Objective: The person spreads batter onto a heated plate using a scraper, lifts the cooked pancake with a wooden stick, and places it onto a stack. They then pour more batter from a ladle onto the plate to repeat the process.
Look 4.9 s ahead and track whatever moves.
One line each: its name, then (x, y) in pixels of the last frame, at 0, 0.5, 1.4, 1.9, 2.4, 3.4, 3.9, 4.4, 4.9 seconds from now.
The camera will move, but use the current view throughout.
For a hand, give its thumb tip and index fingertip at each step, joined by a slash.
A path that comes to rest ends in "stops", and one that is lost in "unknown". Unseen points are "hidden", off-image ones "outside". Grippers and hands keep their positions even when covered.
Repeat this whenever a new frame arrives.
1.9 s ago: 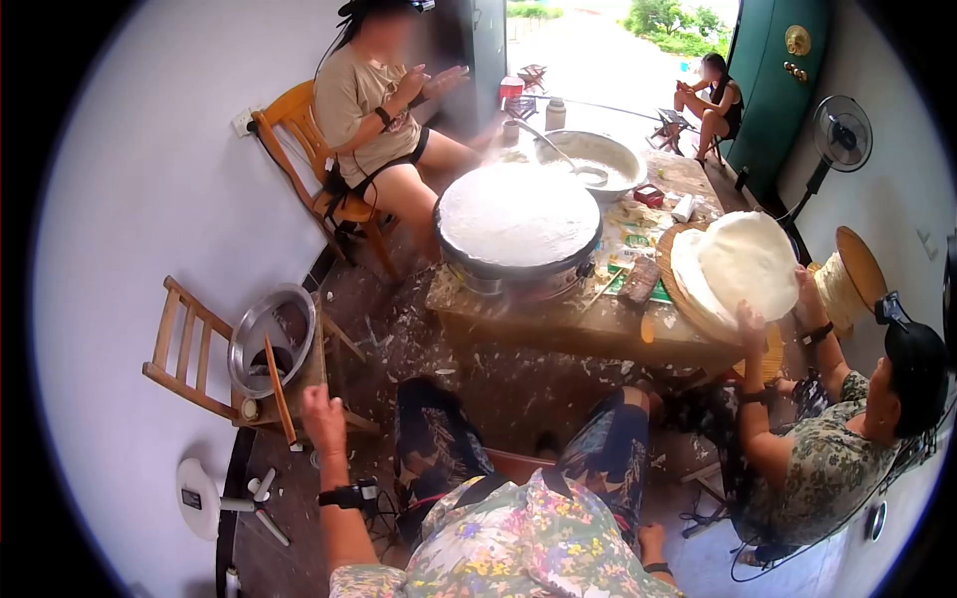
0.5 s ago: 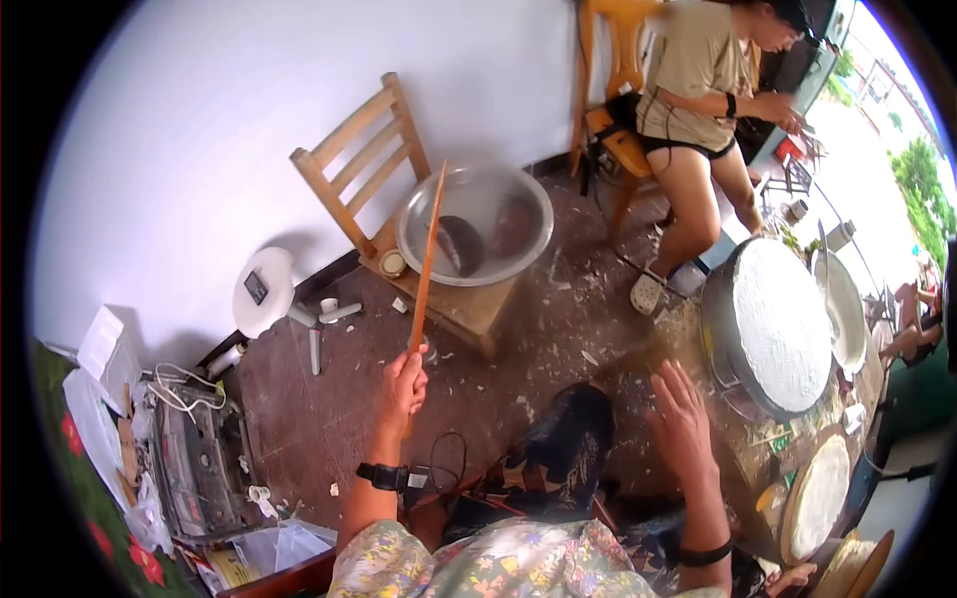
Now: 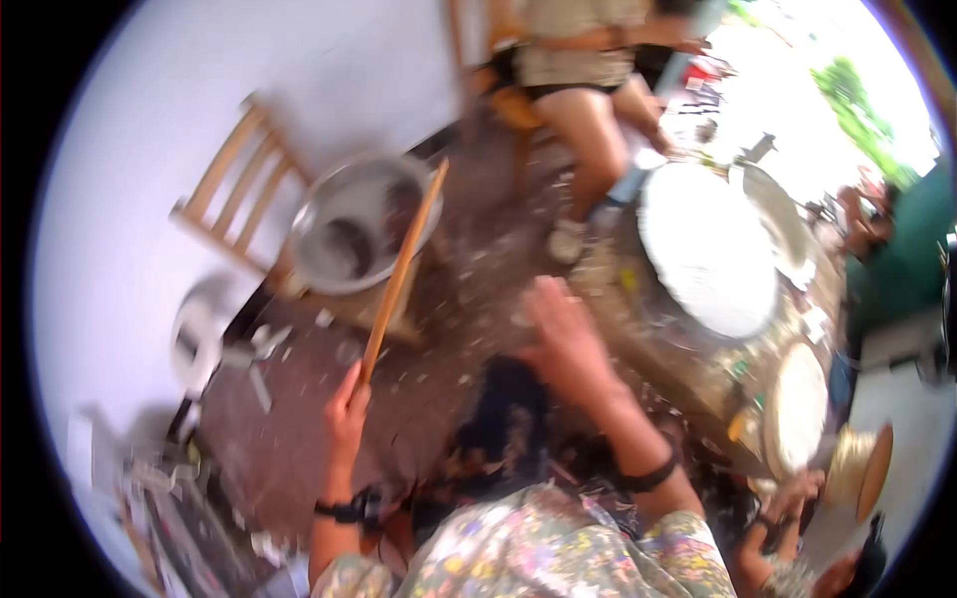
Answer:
long flat wooden stick: (396, 284) (566, 274) (632, 338) (657, 398) (665, 370) (618, 282) (596, 213) (628, 302) (654, 307)
left hand: (364, 389)/(360, 367) (485, 328)/(495, 298) (532, 375)/(549, 346) (551, 437)/(554, 409) (576, 420)/(594, 387) (521, 348)/(542, 313) (527, 261)/(541, 231) (524, 351)/(535, 322) (572, 355)/(578, 329)
right hand: (527, 350)/(531, 297) (582, 277)/(608, 233) (634, 345)/(669, 311) (656, 399)/(698, 362) (673, 367)/(698, 332) (635, 293)/(645, 256) (619, 218)/(626, 187) (630, 300)/(658, 275) (660, 300)/(679, 277)

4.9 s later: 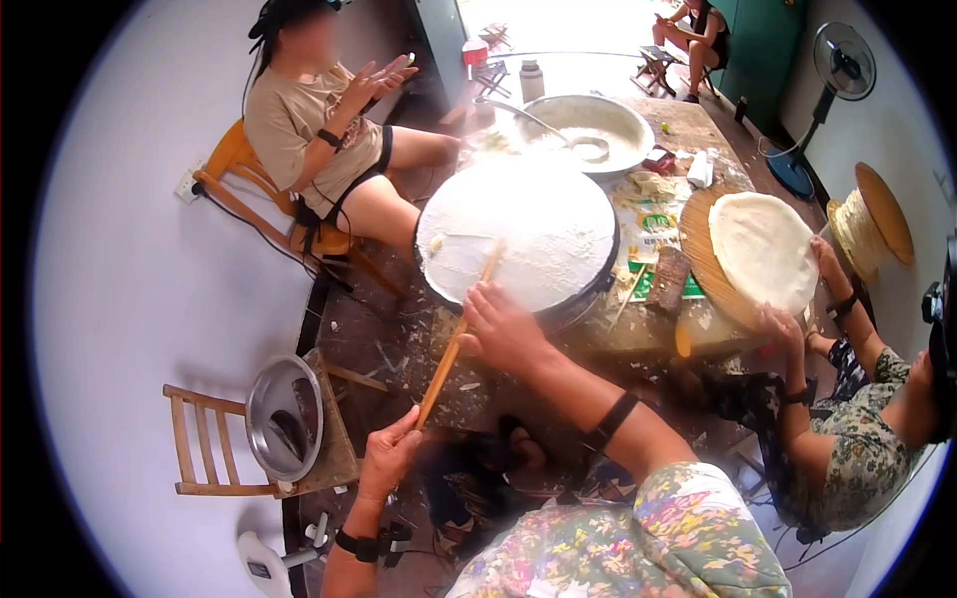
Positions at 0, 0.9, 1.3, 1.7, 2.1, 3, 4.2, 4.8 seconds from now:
long flat wooden stick: (450, 353) (536, 327) (552, 335) (528, 354) (541, 365) (452, 352) (493, 373) (513, 370)
left hand: (417, 435)/(416, 409) (499, 398)/(502, 374) (507, 407)/(512, 384) (487, 434)/(485, 401) (503, 450)/(505, 418) (430, 440)/(427, 413) (471, 457)/(464, 426) (489, 464)/(485, 431)
right hand: (462, 336)/(471, 299) (549, 299)/(563, 270) (563, 314)/(579, 282) (536, 340)/(551, 299) (549, 346)/(565, 304) (455, 330)/(464, 290) (501, 359)/(512, 307) (519, 365)/(531, 312)

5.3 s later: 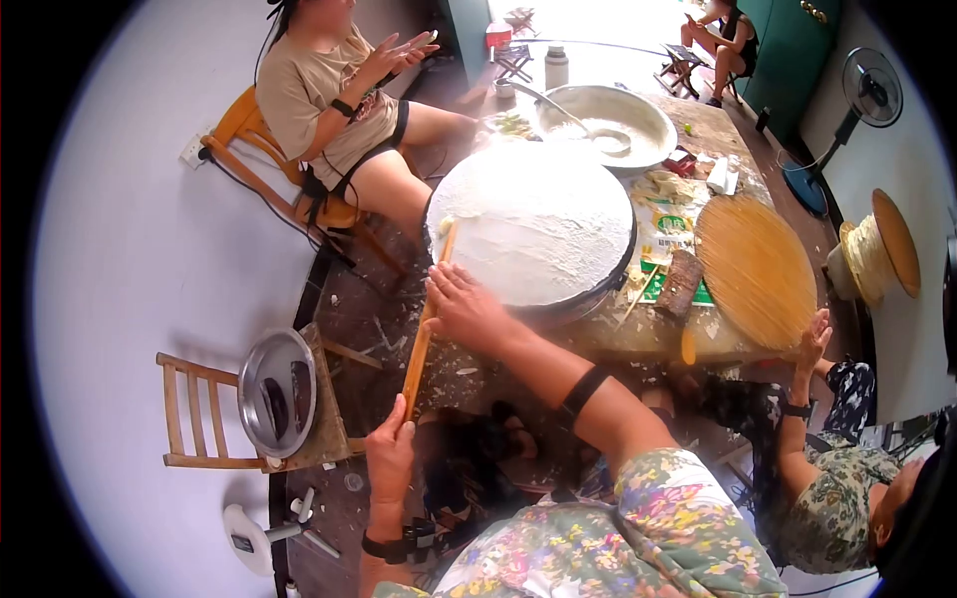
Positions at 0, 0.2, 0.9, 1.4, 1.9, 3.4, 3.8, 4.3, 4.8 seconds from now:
long flat wooden stick: (423, 335) (433, 356) (570, 385) (578, 389) (560, 404) (448, 406) (516, 414) (535, 395) (443, 393)
left hand: (409, 423)/(396, 391) (411, 450)/(406, 421) (517, 488)/(506, 472) (515, 496)/(510, 485) (520, 516)/(518, 490) (456, 487)/(455, 469) (498, 498)/(506, 484) (515, 480)/(523, 463) (445, 468)/(451, 453)
right hand: (427, 327)/(430, 278) (437, 350)/(445, 302) (548, 402)/(559, 373) (546, 410)/(554, 382) (516, 400)/(519, 369) (383, 385)/(378, 330) (459, 382)/(459, 322) unknown

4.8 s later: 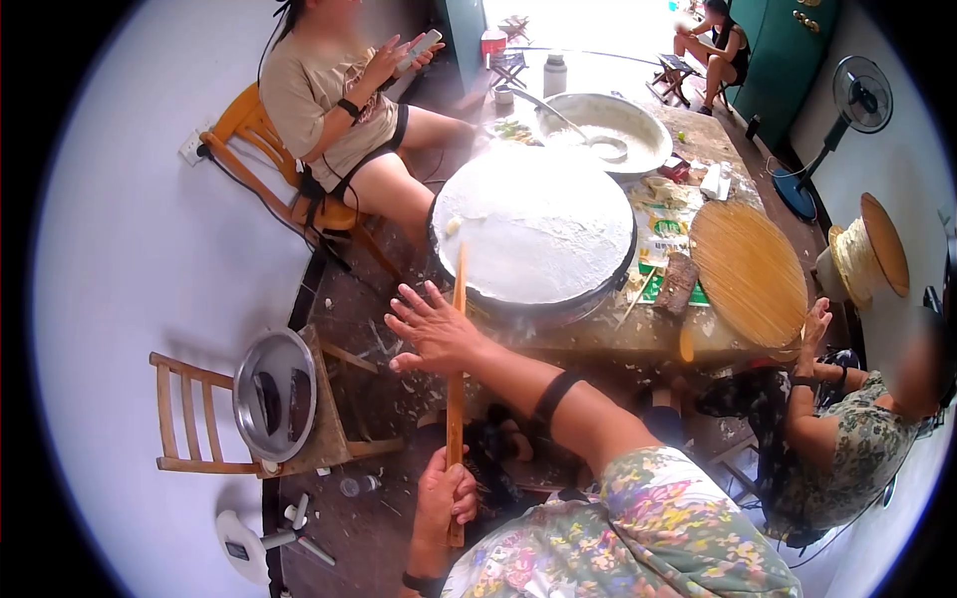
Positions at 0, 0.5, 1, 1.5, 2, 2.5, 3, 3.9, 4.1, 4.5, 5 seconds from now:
long flat wooden stick: (455, 389) (416, 358) (389, 311) (442, 356) (477, 403) (525, 380) (551, 411) (459, 391) (447, 381) (428, 359) (539, 329)
left hand: (459, 464)/(464, 450) (407, 455)/(396, 439) (349, 377)/(343, 358) (379, 421)/(375, 394) (438, 480)/(437, 460) (505, 470)/(496, 430) (520, 499)/(513, 462) (463, 462)/(469, 440) (447, 446)/(455, 429) (442, 452)/(429, 424) (505, 408)/(503, 367)
right hand: (394, 364)/(389, 314) (382, 368)/(373, 320) (370, 309)/(386, 271) (422, 367)/(435, 315) (452, 416)/(461, 359) (504, 360)/(509, 307) (525, 398)/(527, 341) (399, 359)/(397, 311) (387, 347)/(387, 303) (371, 348)/(365, 289) (515, 290)/(521, 241)

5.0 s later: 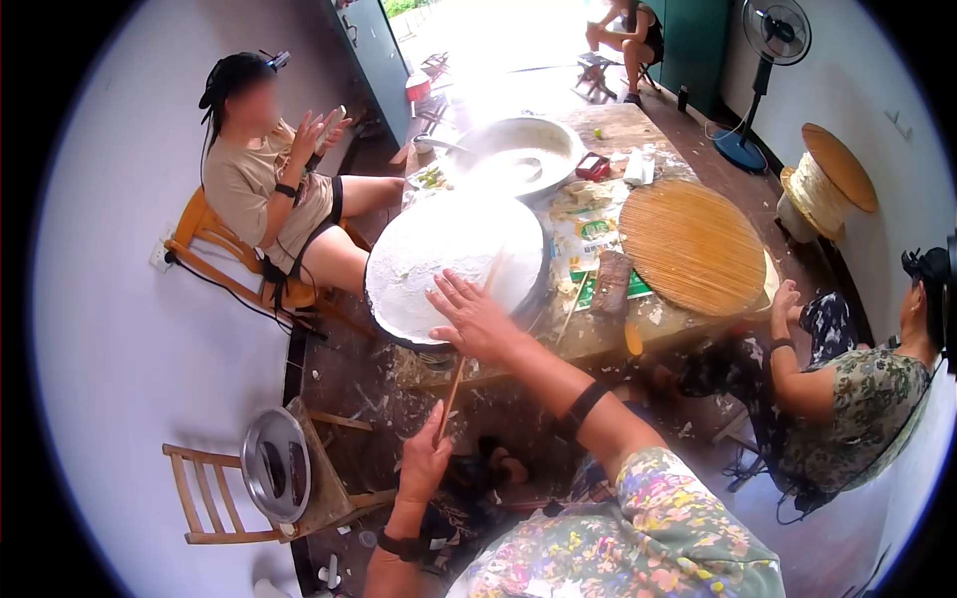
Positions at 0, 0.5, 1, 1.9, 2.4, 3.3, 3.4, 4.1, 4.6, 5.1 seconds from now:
long flat wooden stick: (461, 363) (484, 325) (459, 343) (474, 358) (492, 388) (392, 416) (374, 397) (422, 399) (453, 401) (385, 398)
left hand: (447, 439)/(438, 403) (445, 396)/(447, 360) (431, 418)/(428, 380) (444, 438)/(442, 403) (483, 473)/(480, 438) (416, 498)/(405, 470) (392, 468)/(374, 436) (405, 485)/(400, 450) (461, 479)/(451, 446) (401, 454)/(396, 432)
right hand: (430, 334)/(430, 289) (462, 293)/(476, 255) (434, 314)/(445, 268) (451, 338)/(458, 290) (449, 346)/(456, 303) (349, 409)/(341, 365) (335, 382)/(329, 342) (399, 393)/(399, 342) (408, 369)/(408, 324) (341, 371)/(340, 337)

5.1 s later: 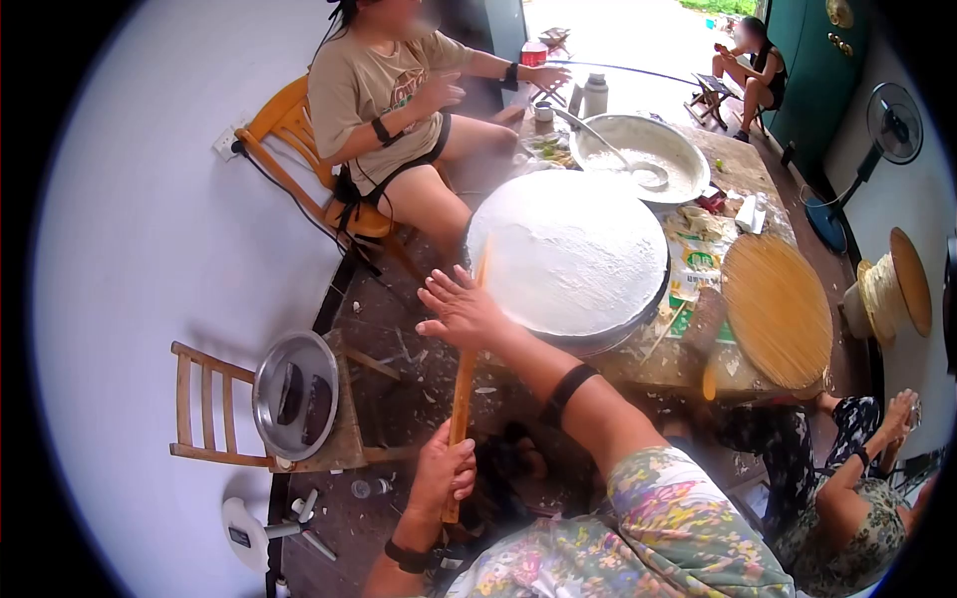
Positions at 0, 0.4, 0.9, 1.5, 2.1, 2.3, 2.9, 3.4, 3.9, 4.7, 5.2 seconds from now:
long flat wooden stick: (465, 374) (452, 360) (541, 342) (576, 409) (539, 400) (595, 391) (565, 375) (496, 380) (543, 436) (609, 395) (569, 321)
left hand: (472, 444)/(469, 416) (461, 426)/(461, 401) (495, 428)/(505, 382) (523, 492)/(534, 452) (512, 488)/(506, 459) (557, 485)/(555, 463) (562, 453)/(555, 429) (506, 453)/(502, 433) (516, 509)/(528, 501) (543, 473)/(546, 442) (526, 382)/(525, 357)
right hand: (419, 329)/(424, 289) (406, 310)/(410, 273) (518, 304)/(531, 261) (553, 377)/(567, 322) (517, 376)/(517, 328) (564, 351)/(573, 304) (516, 307)/(524, 265) (436, 326)/(440, 286) (497, 411)/(498, 353) unknown

